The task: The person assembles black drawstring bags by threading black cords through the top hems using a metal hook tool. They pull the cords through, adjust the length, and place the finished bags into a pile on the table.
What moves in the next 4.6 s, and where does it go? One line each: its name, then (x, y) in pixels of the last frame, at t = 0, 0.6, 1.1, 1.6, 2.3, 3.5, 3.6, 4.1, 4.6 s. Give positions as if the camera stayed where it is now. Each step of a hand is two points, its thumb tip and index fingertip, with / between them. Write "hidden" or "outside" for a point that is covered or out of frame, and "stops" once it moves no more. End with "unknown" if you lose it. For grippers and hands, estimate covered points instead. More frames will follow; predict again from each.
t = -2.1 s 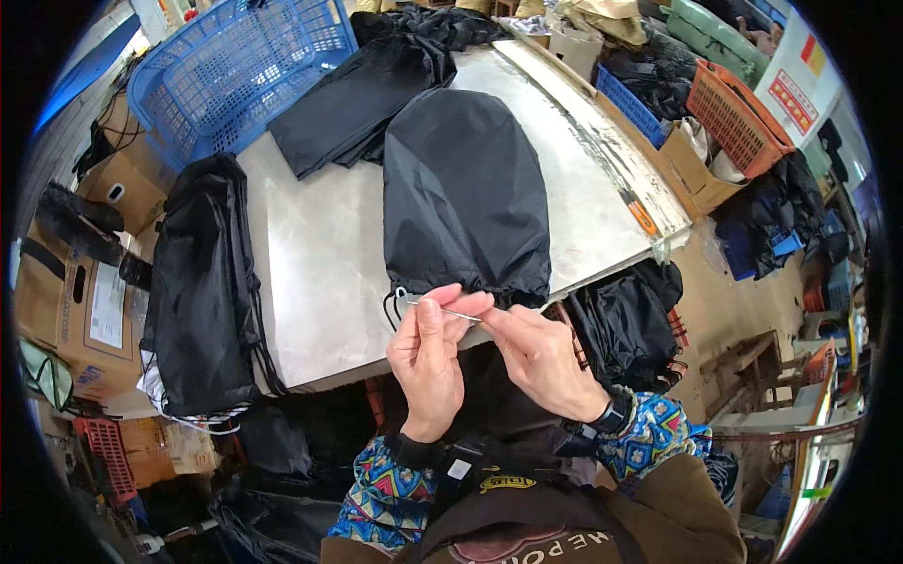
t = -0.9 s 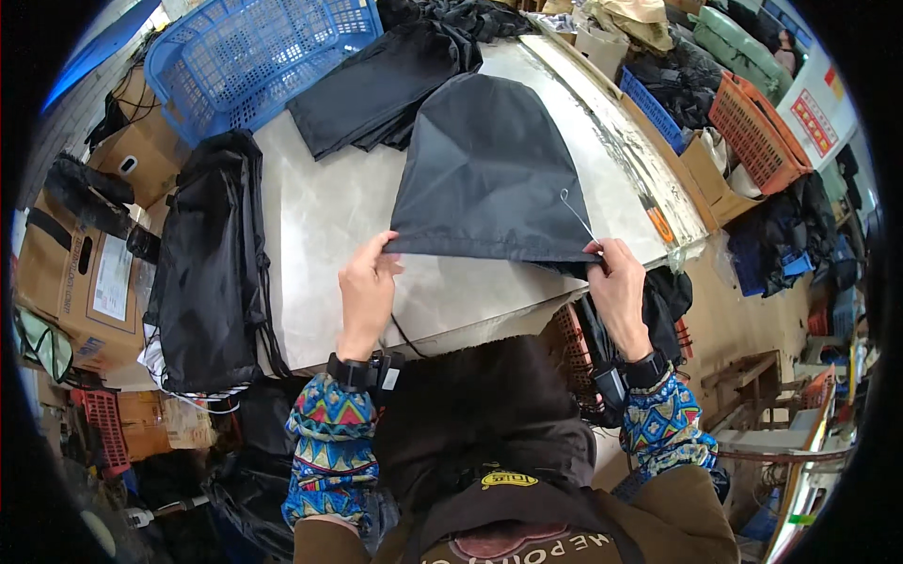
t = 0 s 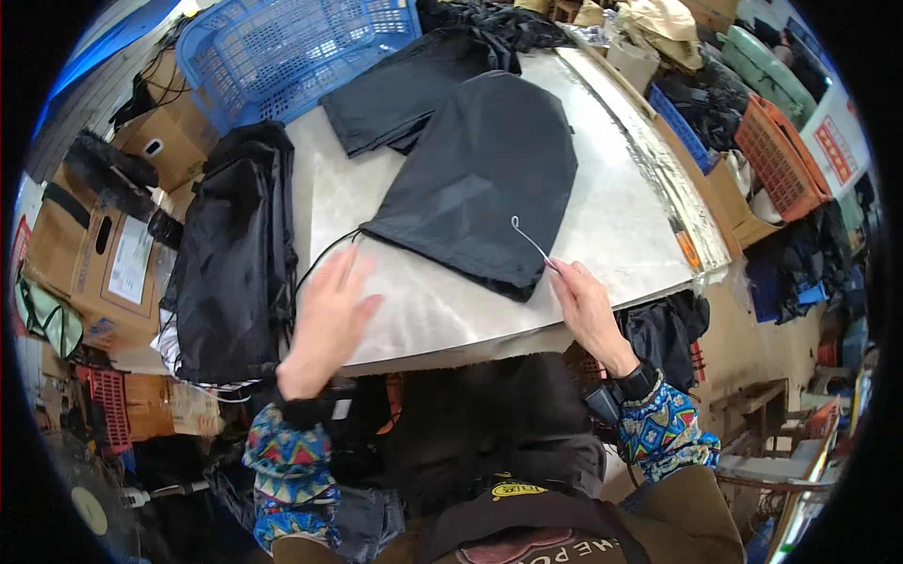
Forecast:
metal hook tool: (536, 245) (550, 313) hidden hidden hidden hidden hidden hidden hidden
black nylon bag with gathered hem: (332, 515) (332, 515) (332, 515) (201, 481) (280, 545) (305, 495) (307, 498) (304, 493) (255, 509)
white cloth with striped trim: (172, 350) (172, 350) (172, 350) (172, 350) (172, 350) (172, 350) (172, 350) (172, 350) (182, 375)
left hand: (373, 293)/(368, 259) (342, 463)/(344, 460) (318, 442)/(296, 442) (216, 488)/(219, 477) outside (302, 489)/(285, 483) (300, 488)/(285, 482) (294, 496)/(290, 487) (237, 385)/(233, 374)
right hand: (555, 280)/(553, 260) (566, 341)/(557, 332) (555, 333)/(548, 324) (505, 330)/(500, 320) (457, 318)/(447, 303) (541, 303)/(518, 269) (548, 302)/(527, 267) (527, 310)/(502, 280) (490, 335)/(462, 302)

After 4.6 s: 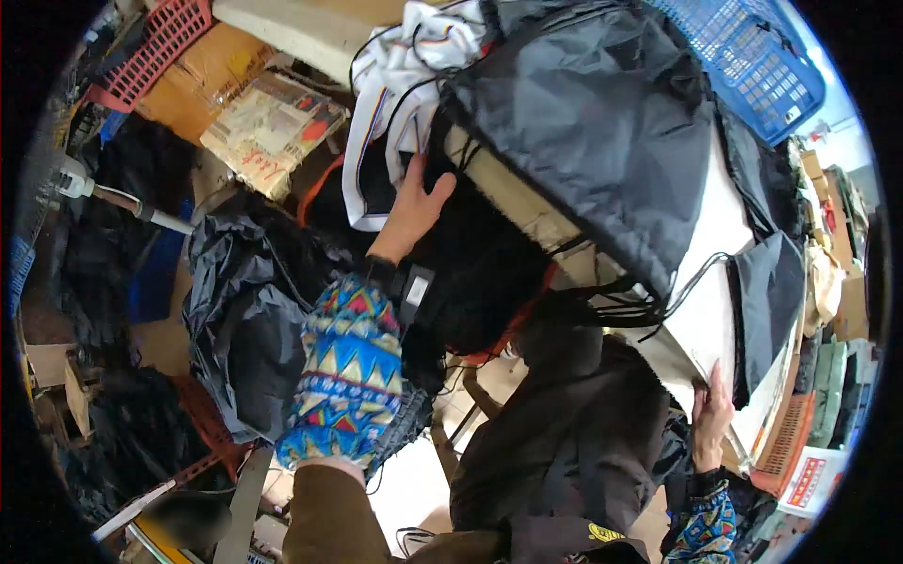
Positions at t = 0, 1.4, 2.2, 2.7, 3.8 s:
white cloth with striped trim: (402, 85) (476, 95) (476, 95) (410, 78) (425, 44)
left hand: (441, 176)/(432, 156) (498, 249)/(482, 239) (518, 310)/(504, 289) (397, 178)/(362, 165) (376, 31)/(375, 35)
right hand: (704, 389)/(722, 358) (714, 355)/(726, 338) (722, 353)/(724, 343) (728, 354)/(729, 351) (718, 356)/(720, 347)

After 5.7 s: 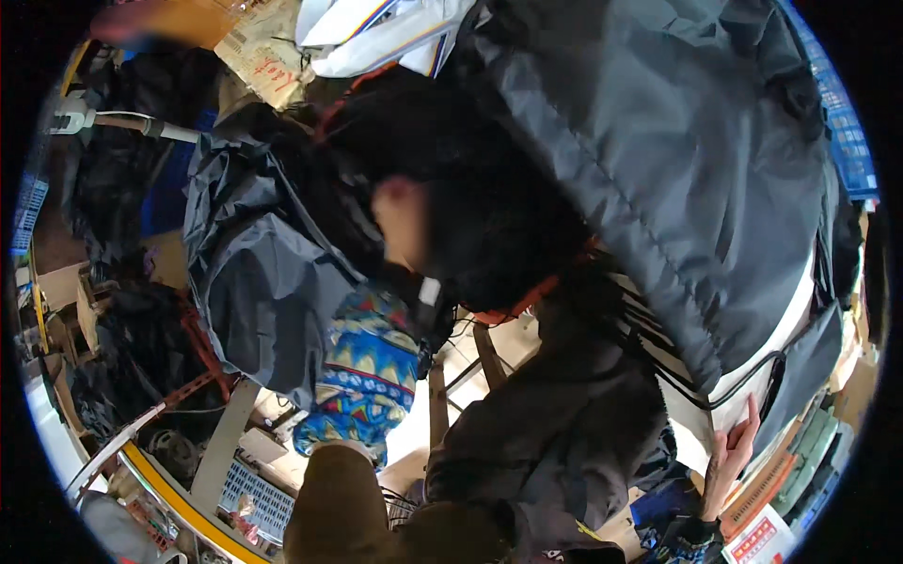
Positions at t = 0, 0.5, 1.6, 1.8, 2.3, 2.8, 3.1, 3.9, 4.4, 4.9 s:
metal hook tool: hidden hidden hidden hidden hidden hidden (737, 429) (696, 464) (672, 462) (656, 460)
bundle of black cords: hidden hidden hidden (481, 234) (497, 282) (280, 322) (83, 306) hidden hidden (795, 471)
left hand: (422, 183)/(398, 175) (476, 285)/(470, 255) (484, 260)/(453, 202) (468, 233)/(419, 179) (520, 359)/(507, 308) (268, 409)/(236, 363) (300, 449)/(267, 419) (523, 476)/(522, 443) (687, 501)/(711, 469) (768, 460)/(757, 448)
right hand: (720, 425)/(755, 397) (719, 427)/(758, 395) (717, 427)/(758, 398) (718, 423)/(759, 392) (716, 421)/(756, 393) (724, 432)/(746, 401) (719, 458)/(734, 432) (678, 489)/(689, 472) (660, 484)/(664, 470) (646, 478)/(646, 469)

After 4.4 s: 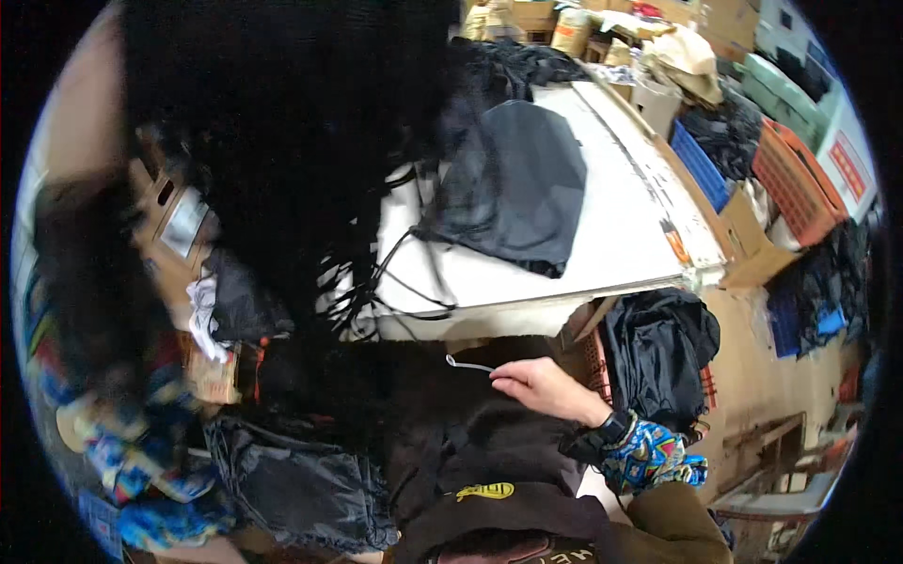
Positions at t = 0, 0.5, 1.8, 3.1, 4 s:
metal hook tool: (476, 367) (528, 375) (607, 266) (641, 308) (692, 22)
bundle of black cords: (289, 141) (579, 178) (532, 208) (533, 200) (583, 127)
left hand: (491, 370)/(480, 332) (451, 268)/(449, 279) (426, 455)/(431, 450) (479, 445)/(474, 438) (476, 197)/(461, 191)
right hand: (500, 386)/(497, 375) (540, 393)/(539, 387) (578, 279)/(572, 283) (586, 316)/(581, 336) (647, 22)/(642, 37)

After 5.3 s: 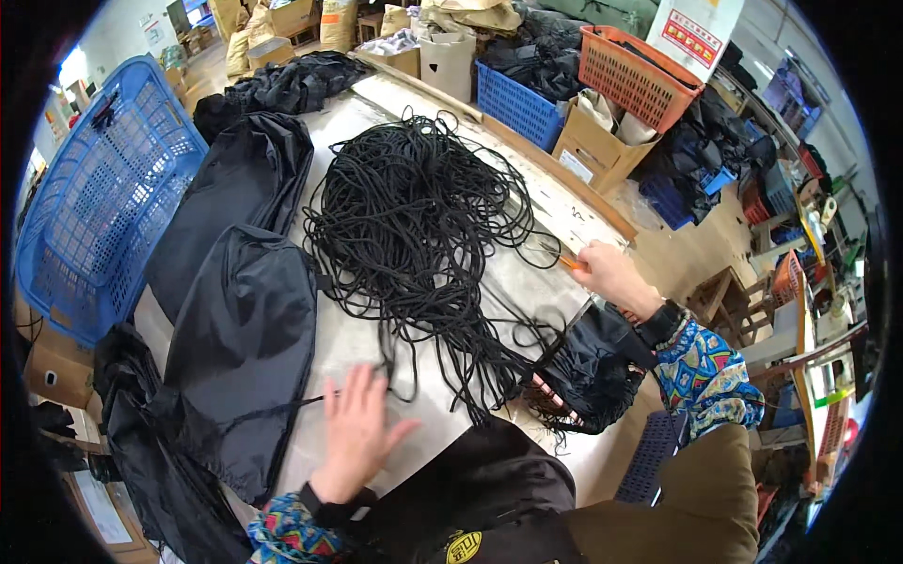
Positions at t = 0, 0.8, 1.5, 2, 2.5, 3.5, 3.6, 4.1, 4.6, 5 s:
black drawstring bag: (243, 352) (219, 341) (240, 355) stops
metal hook tool: hidden (472, 371) (441, 134) hidden hidden (692, 275) (683, 268) (644, 240) (624, 235) (610, 255)
bundle of black cords: (416, 219) (409, 219) (386, 214) (417, 217) (394, 199) (412, 204) (415, 204) (420, 195) (367, 165) (378, 180)
orange thread snips: (567, 259) (581, 216) stops
left hand: (414, 423)/(377, 378) (301, 384)/(287, 353) (397, 404)/(366, 355) (432, 372)/(405, 378) (276, 66)/(272, 64) (340, 150)/(329, 164) (357, 177)/(346, 187) (397, 161)/(399, 143) outside (456, 217)/(457, 205)
right hand: (580, 271)/(587, 267) (480, 400)/(494, 333) (414, 199)/(423, 211) (505, 131)/(493, 152) (740, 138)/(702, 137) (755, 169)/(705, 208) (717, 183)/(670, 234) (616, 249)/(592, 295) (601, 247)/(584, 290) (589, 268)/(578, 308)

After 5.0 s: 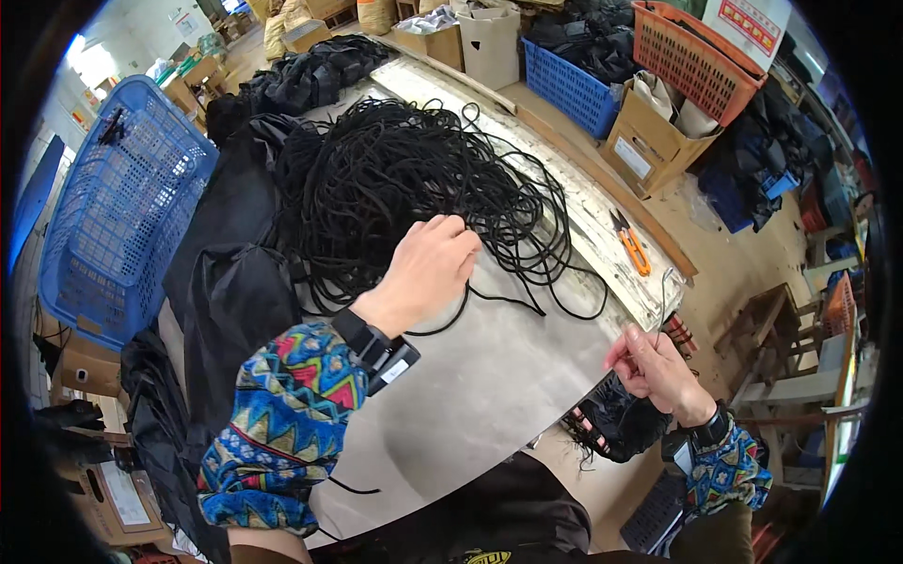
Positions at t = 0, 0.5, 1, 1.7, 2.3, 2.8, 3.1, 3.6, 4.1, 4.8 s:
black drawstring bag: (237, 324) (237, 324) (237, 324) (237, 324) (237, 324) (237, 324) (237, 324) (237, 324) (231, 400) (275, 449)
metal hook tool: (662, 310) (557, 351) (489, 412) (411, 485) (431, 552) (433, 554) (433, 559) outside (475, 548) (385, 537)
single black cord: (487, 296) (492, 307) (470, 366) outside (342, 532) (341, 533) (345, 539) (375, 543) (351, 523) (421, 493)
left hand: (476, 251)/(480, 234) (517, 381)/(511, 349) (476, 445)/(471, 438) unknown
right hand: (633, 324)/(613, 368) (552, 383)/(533, 341) (502, 429)/(485, 421) (458, 516)/(439, 501) outside/(445, 561) outside/(447, 562) outside/(448, 563) outside outside (424, 548)/(411, 543)

